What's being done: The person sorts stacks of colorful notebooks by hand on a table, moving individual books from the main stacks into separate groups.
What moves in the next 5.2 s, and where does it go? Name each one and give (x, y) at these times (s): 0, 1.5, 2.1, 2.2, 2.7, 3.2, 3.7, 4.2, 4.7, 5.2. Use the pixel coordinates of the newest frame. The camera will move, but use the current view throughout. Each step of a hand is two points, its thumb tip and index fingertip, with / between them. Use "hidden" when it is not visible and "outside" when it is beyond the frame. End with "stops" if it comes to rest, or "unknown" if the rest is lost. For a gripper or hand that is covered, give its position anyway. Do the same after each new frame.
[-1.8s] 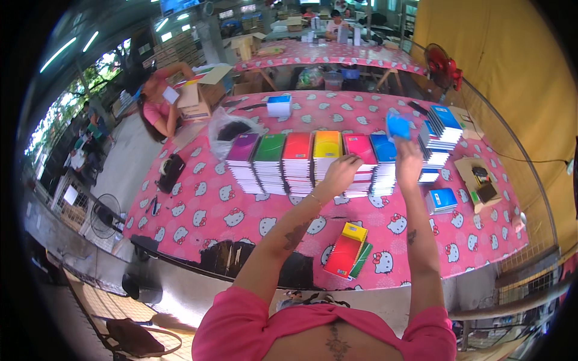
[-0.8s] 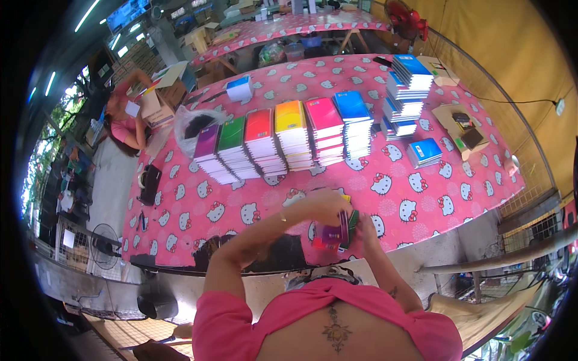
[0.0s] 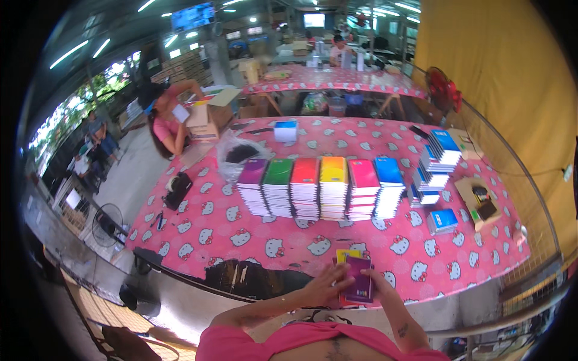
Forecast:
blue-topped notebook bundle: (355, 275) (342, 277) (350, 278) (350, 273) (410, 243) (451, 212) (447, 208) stops
blue spiral notebook: hidden hidden hidden hidden hidden (382, 170) (382, 170) (382, 170) (391, 173) (365, 258)
pink spiral notebook: hidden hidden hidden hidden hidden (354, 173) (354, 173) (354, 173) (364, 171) (347, 274)
left hand: (337, 292)/(351, 276) (342, 282)/(341, 242) (348, 285)/(346, 259) (348, 261)/(340, 248) (403, 229)/(394, 231) (364, 244)/(360, 241) (337, 260)/(336, 259) (336, 259)/(334, 256) (365, 182)/(370, 168) (352, 248)/(347, 249)
right hand: (365, 270)/(358, 270) (334, 287)/(355, 268) (340, 290)/(358, 268) (350, 290)/(356, 274) (409, 252)/(405, 250) (448, 222)/(443, 224) (451, 216)/(442, 221) (452, 222)/(440, 218) (396, 192)/(392, 184) (366, 259)/(368, 251)

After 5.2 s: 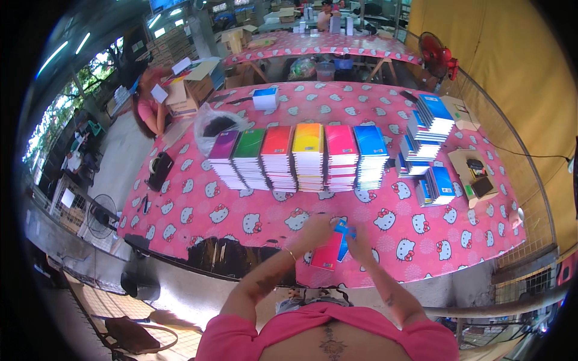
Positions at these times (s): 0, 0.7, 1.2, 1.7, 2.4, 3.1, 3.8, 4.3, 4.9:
green spiral notebook: (249, 143) (245, 141) (285, 224) (313, 270) (313, 270) (313, 270) (313, 270) (313, 270) hidden
red spiral notebook: (277, 140) (277, 142) (329, 242) (338, 258) hidden hidden hidden hidden hidden
yellow spiral notebook: (308, 138) (308, 138) (308, 138) (308, 137) (324, 247) (320, 249) stops
pink spiral notebook: (340, 140) (340, 140) (340, 140) (340, 139) (337, 265) (337, 265) (337, 265) (337, 265) hidden
blue spiral notebook: hidden (368, 139) (368, 139) (368, 139) (368, 139) (366, 145) (382, 140) (365, 196) (345, 254)
green spiral notebook: hidden hidden (244, 146) (244, 146) (244, 146) (244, 146) (244, 146) (258, 157) (325, 253)
left hand: (333, 223)/(327, 223) (253, 156)/(254, 148) (284, 198)/(286, 197) (327, 156)/(325, 140) (313, 268)/(320, 260) (223, 162)/(219, 149) (226, 158)/(227, 147) (260, 170)/(261, 160) (263, 181)/(256, 155)
right hand: (348, 235)/(350, 226) (283, 162)/(276, 151) (335, 226)/(332, 225) (348, 163)/(346, 143) (357, 214)/(358, 195) (376, 165)/(374, 156) (397, 153)/(400, 146) (377, 205)/(376, 195) (351, 228)/(354, 215)

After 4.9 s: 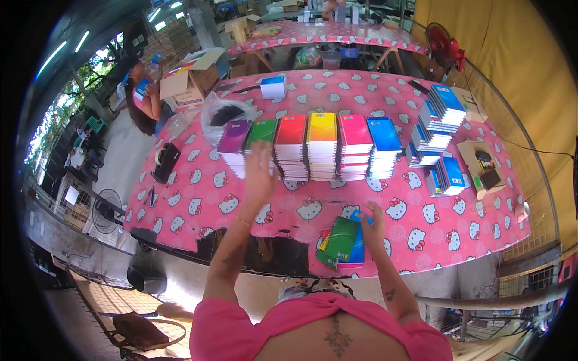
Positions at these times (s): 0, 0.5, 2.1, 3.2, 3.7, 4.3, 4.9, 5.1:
blue-topped notebook bundle: hidden hidden (340, 234) (343, 239) (355, 248) (375, 256) (433, 188) (452, 166)
blue spiral notebook: (359, 244) (357, 225) hidden hidden hidden hidden hidden hidden
red spiral notebook: (291, 130) (302, 151) hidden hidden hidden hidden hidden hidden
purple spiral notebook: (234, 136) (234, 136) (337, 225) hidden hidden hidden hidden hidden
left hand: (275, 170)/(268, 144) (299, 176)/(308, 165) (325, 222)/(323, 211) (341, 251)/(337, 226) (355, 261)/(356, 228) (349, 265)/(367, 256) (410, 187)/(411, 190) (433, 165)/(432, 168)
right hand: (363, 217)/(366, 204) (325, 189)/(321, 181) (337, 234)/(352, 220) (332, 248)/(353, 225) (337, 250)/(351, 231) (390, 245)/(371, 238) (457, 181)/(456, 195) (449, 183)/(447, 186)

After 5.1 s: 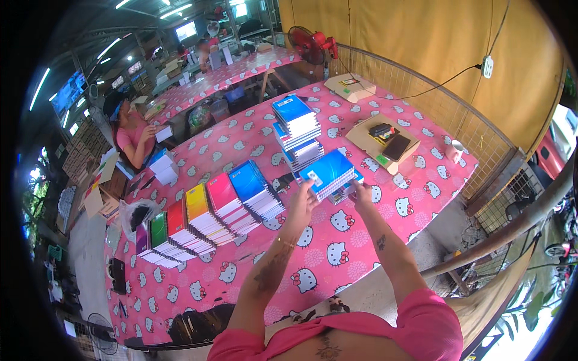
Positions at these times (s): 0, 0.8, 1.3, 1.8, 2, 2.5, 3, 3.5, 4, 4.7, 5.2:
blue-topped notebook bundle: (327, 173) (342, 164) stops
blue spiral notebook: (247, 180) (247, 180) (247, 180) (237, 186) (266, 264) (255, 276) hidden hidden hidden hidden hidden
pink spiral notebook: (222, 194) (222, 194) (222, 194) (204, 200) (218, 268) (234, 310) (234, 310) hidden hidden hidden hidden
yellow spiral notebook: hidden hidden hidden (189, 207) (189, 207) (189, 207) (252, 276) hidden hidden hidden hidden
red spiral notebook: hidden hidden hidden (168, 224) (168, 224) (168, 224) (203, 253) (253, 296) hidden hidden hidden
green spiral notebook: hidden hidden hidden hidden hidden (151, 236) (151, 236) (148, 238) (265, 284) hidden hidden
green spiral notebook: hidden hidden hidden hidden hidden hidden hidden hidden (151, 237) (258, 294) (250, 316)
yellow spiral notebook: hidden hidden hidden hidden hidden hidden (186, 210) (186, 210) (186, 210) (196, 202) (243, 246)
left hand: (310, 182)/(315, 182) (323, 169)/(320, 176) (258, 213)/(248, 203) (220, 211)/(218, 196) (222, 234)/(221, 233) (212, 240)/(205, 228) (205, 272)/(204, 261) (163, 247)/(153, 233) (168, 249)/(162, 236) (262, 304)/(265, 295) (205, 243)/(193, 225)
right hand: (353, 179)/(356, 181) (360, 178)/(346, 182) (357, 198)/(351, 202) (259, 205)/(250, 195) (278, 281)/(268, 273) (218, 234)/(207, 218) (276, 291)/(262, 284) (211, 254)/(209, 244) (272, 279)/(279, 259) (202, 220)/(194, 212) (260, 237)/(254, 231)

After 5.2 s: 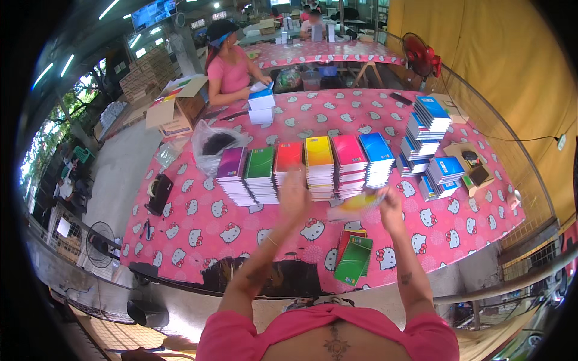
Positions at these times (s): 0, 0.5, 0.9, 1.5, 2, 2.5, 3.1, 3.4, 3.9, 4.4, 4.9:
blue-topped notebook bundle: hidden hidden hidden (350, 257) (350, 255) (355, 257) (341, 263) (335, 260) (343, 263) (340, 263) (373, 237)
yellow spiral notebook: (357, 205) (360, 257) (355, 242) (355, 239) hidden hidden hidden hidden hidden hidden hidden
red spiral notebook: (289, 156) (346, 248) (346, 261) (348, 262) hidden hidden hidden hidden hidden hidden hidden
purple spiral notebook: (230, 162) (230, 162) (230, 162) (295, 185) (351, 254) (357, 253) hidden hidden hidden hidden hidden
left hand: (306, 191)/(304, 169) (335, 234)/(336, 226) (296, 200)/(295, 181) (278, 214)/(284, 196) (344, 261)/(340, 246) (332, 278)/(337, 256) (337, 273)/(330, 243) (332, 273)/(328, 247) (340, 280)/(344, 248) (341, 276)/(341, 239) (372, 226)/(364, 224)
right hand: (373, 202)/(374, 194) (368, 244)/(360, 242) (376, 244)/(375, 236) (362, 256)/(367, 245) (355, 249)/(373, 243) (363, 250)/(354, 252) (334, 275)/(356, 249) (324, 271)/(346, 248) (328, 272)/(345, 250) (329, 273)/(344, 250) (385, 246)/(381, 239)

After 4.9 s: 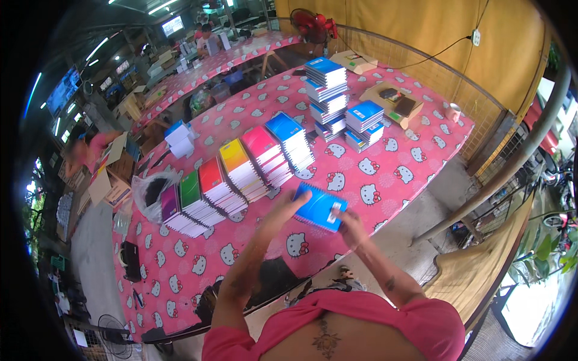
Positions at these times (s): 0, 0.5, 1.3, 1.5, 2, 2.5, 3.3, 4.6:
blue-topped notebook bundle: (319, 208) (367, 99) stops
blue spiral notebook: (284, 127) (284, 127) (284, 127) (287, 122) (322, 232) (322, 232) (322, 232) hidden
pink spiral notebook: (259, 141) (259, 141) (259, 141) (262, 136) (308, 225) (301, 229) hidden hidden
yellow spiral notebook: hidden hidden hidden (235, 154) (235, 154) (232, 160) (320, 207) hidden
red spiral notebook: hidden hidden hidden (211, 173) (211, 173) (209, 176) (312, 226) hidden
green spiral notebook: hidden hidden hidden hidden (189, 191) (189, 191) (191, 186) (309, 234)
pink spiral notebook: hidden hidden hidden hidden (260, 142) (260, 142) (262, 140) (307, 210)
blue spiral notebook: hidden hidden hidden hidden (280, 126) (280, 126) (280, 126) (294, 152)
left hand: (310, 198)/(307, 199) (281, 217)/(278, 210) (277, 175)/(265, 161) (267, 152)/(263, 140) (300, 248)/(304, 237) (211, 201)/(206, 186) (213, 194)/(205, 179) (261, 168)/(262, 156)
right hand: (334, 211)/(330, 206) (380, 98)/(379, 105) (318, 130)/(322, 112) (297, 137)/(290, 129) (325, 206)/(314, 201) (246, 173)/(235, 168) (279, 154)/(270, 140) (315, 161)/(311, 156)

